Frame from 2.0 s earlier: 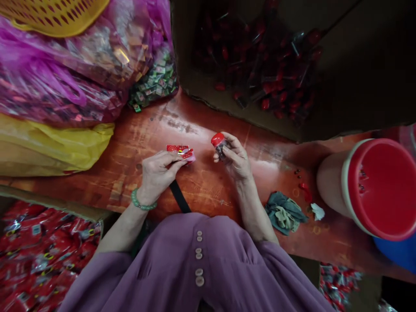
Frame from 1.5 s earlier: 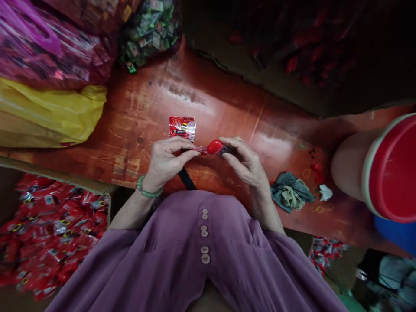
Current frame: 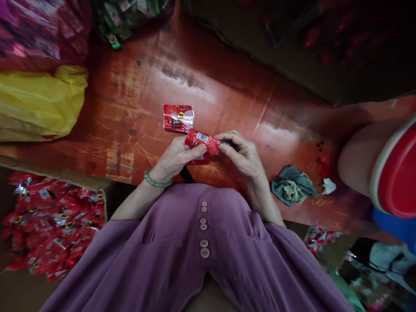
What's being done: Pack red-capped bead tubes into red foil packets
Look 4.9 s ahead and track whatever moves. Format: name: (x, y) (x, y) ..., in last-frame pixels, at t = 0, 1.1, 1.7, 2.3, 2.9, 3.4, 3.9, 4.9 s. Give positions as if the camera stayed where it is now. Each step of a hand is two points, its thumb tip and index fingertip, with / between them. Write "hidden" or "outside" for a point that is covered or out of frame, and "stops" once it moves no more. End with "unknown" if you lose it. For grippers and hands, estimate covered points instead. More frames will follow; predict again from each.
red-capped bead tube: (218, 146) (225, 142) (224, 140) (222, 143) (221, 147) (222, 148) (224, 144) (218, 141)
red foil packet: (202, 142) (206, 130) (210, 125) (213, 125) (211, 133) (210, 130) (212, 125) (206, 119)
left hand: (209, 146)/(213, 147) (217, 137)/(214, 142) (214, 130)/(216, 140) (225, 138)/(221, 134) (222, 143)/(217, 143) (218, 140)/(217, 141) (221, 137)/(219, 139) (223, 129)/(221, 131)
right hand: (219, 145)/(213, 140) (214, 146)/(216, 132) (217, 143)/(217, 129) (215, 146)/(219, 128) (219, 154)/(218, 133) (215, 154)/(218, 136) (219, 148)/(220, 132) (216, 144)/(216, 139)

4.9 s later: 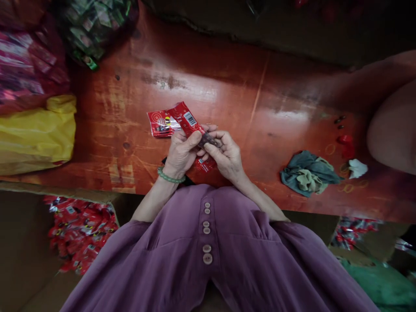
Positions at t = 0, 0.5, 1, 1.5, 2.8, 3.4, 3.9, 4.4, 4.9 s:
red-capped bead tube: (207, 140) (209, 137) (210, 134) (209, 131) (213, 135) (211, 135) (216, 127) (219, 127) (217, 129)
red foil packet: (186, 120) (185, 116) (193, 113) (186, 117) (191, 122) (189, 122) (199, 108) (210, 103) (200, 111)
left hand: (203, 129)/(207, 130) (200, 126)/(199, 126) (206, 123)/(208, 125) (192, 119)/(200, 122) (208, 122)/(202, 126) (206, 121)/(208, 120) (206, 118)/(210, 129) (218, 123)/(217, 137) (217, 117)/(210, 122)
right hand: (204, 144)/(206, 139) (205, 143)/(206, 133) (208, 136)/(209, 133) (209, 137)/(206, 130) (210, 143)/(205, 119) (209, 141)/(204, 122) (218, 129)/(211, 112) (224, 129)/(219, 113) (214, 134)/(211, 115)

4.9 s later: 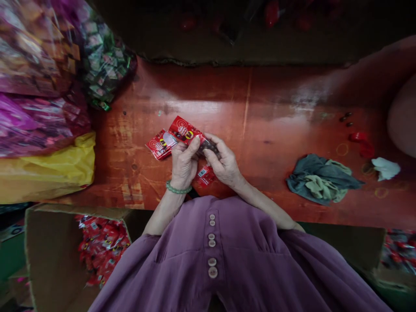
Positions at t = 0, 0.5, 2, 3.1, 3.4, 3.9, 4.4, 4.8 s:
red-capped bead tube: (207, 146) (212, 147) (206, 150) (215, 170) (212, 182) (203, 203) (210, 176) (209, 173)
red foil packet: (187, 133) (189, 136) (184, 140) (184, 154) (185, 170) (186, 186) (173, 169) (179, 170)
left hand: (201, 138)/(200, 141) (204, 142)/(202, 141) (185, 132)/(191, 136) (192, 149)/(199, 143) (192, 168)/(197, 156) (184, 184)/(193, 173) (176, 166)/(181, 163) (182, 167)/(183, 168)
right hand: (205, 150)/(201, 134) (208, 151)/(202, 131) (208, 158)/(202, 138) (208, 159)/(207, 155) (202, 167)/(203, 170) (196, 191)/(201, 187) (195, 174)/(193, 167) (197, 166)/(189, 167)

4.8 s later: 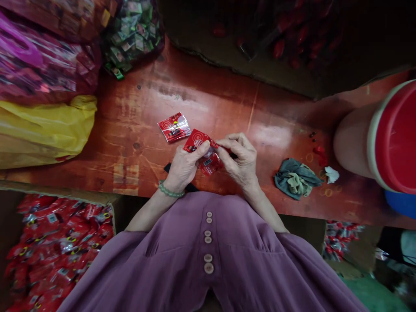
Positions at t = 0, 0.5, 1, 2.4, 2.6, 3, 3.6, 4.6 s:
red-capped bead tube: (230, 153) (230, 155) (228, 170) (218, 155) (217, 153) (230, 144) (214, 149) (216, 152)
red foil packet: (202, 147) (203, 152) (199, 143) (195, 144) (193, 145) (192, 142) (193, 144) (192, 138)
left hand: (212, 141)/(205, 146) (212, 146)/(209, 145) (210, 141)/(203, 142) (202, 139)/(199, 145) (202, 144)/(200, 149) (198, 140)/(197, 143) (201, 141)/(202, 141) (195, 135)/(194, 142)
right hand: (218, 147)/(212, 146) (216, 146)/(213, 150) (225, 159)/(223, 154) (208, 163)/(204, 142) (208, 158)/(205, 147) (226, 141)/(224, 134) (206, 152)/(203, 142) (208, 159)/(202, 136)

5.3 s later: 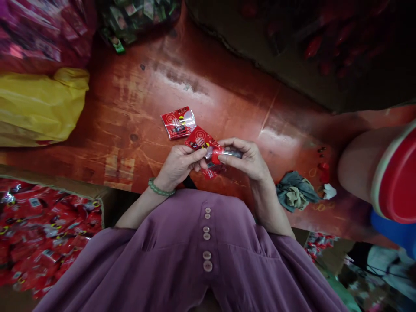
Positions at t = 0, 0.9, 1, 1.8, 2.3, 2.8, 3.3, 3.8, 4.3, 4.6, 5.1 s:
red-capped bead tube: (226, 153) (225, 162) (226, 162) (228, 150) (223, 153) (219, 157) (223, 162) (224, 159) (222, 155) (215, 154) (201, 160)
red foil packet: (203, 144) (205, 144) (205, 144) (207, 145) (208, 145) (206, 148) (206, 149) (206, 147) (208, 143) (207, 146) (200, 159)
left hand: (213, 151)/(207, 160) (210, 151)/(206, 157) (211, 152)/(207, 158) (219, 153)/(217, 155) (220, 155)/(216, 150) (221, 154)/(215, 152) (218, 158)/(211, 153) (223, 158)/(217, 148) (223, 152)/(217, 154) (220, 151)/(215, 153) (214, 170)/(214, 167)
right hand: (217, 158)/(214, 149) (215, 167)/(211, 145) (215, 166)/(211, 145) (219, 153)/(218, 143) (225, 146)/(217, 143) (224, 151)/(220, 145) (219, 165)/(220, 157) (217, 161)/(219, 154) (218, 158)/(217, 146) (218, 159)/(218, 144) (203, 177)/(214, 169)

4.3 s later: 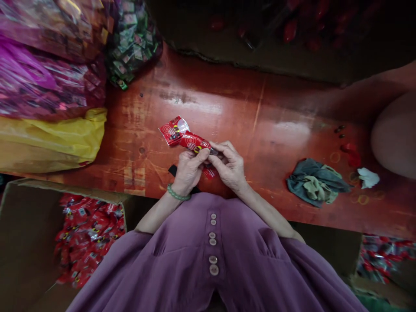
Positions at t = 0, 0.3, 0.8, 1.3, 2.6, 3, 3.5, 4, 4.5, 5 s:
red-capped bead tube: (212, 152) (205, 152) (193, 159) hidden hidden hidden hidden hidden hidden hidden
red foil packet: (195, 143) (193, 145) (192, 159) hidden hidden hidden hidden hidden hidden hidden
red foil packet: (209, 172) (209, 172) (210, 171) (211, 170) (213, 165) (214, 165) (217, 158) (207, 161) (214, 158) (219, 155)
left hand: (208, 148)/(208, 152) (202, 147)/(204, 151) (202, 165)/(207, 164) unknown
right hand: (208, 155)/(206, 145) (207, 156)/(208, 143) (197, 174)/(210, 166) (212, 177)/(210, 159) (218, 166)/(218, 155) (218, 165)/(220, 154) (222, 162)/(222, 157) (223, 155)/(223, 153) (217, 158)/(219, 151) (266, 101)/(262, 105)

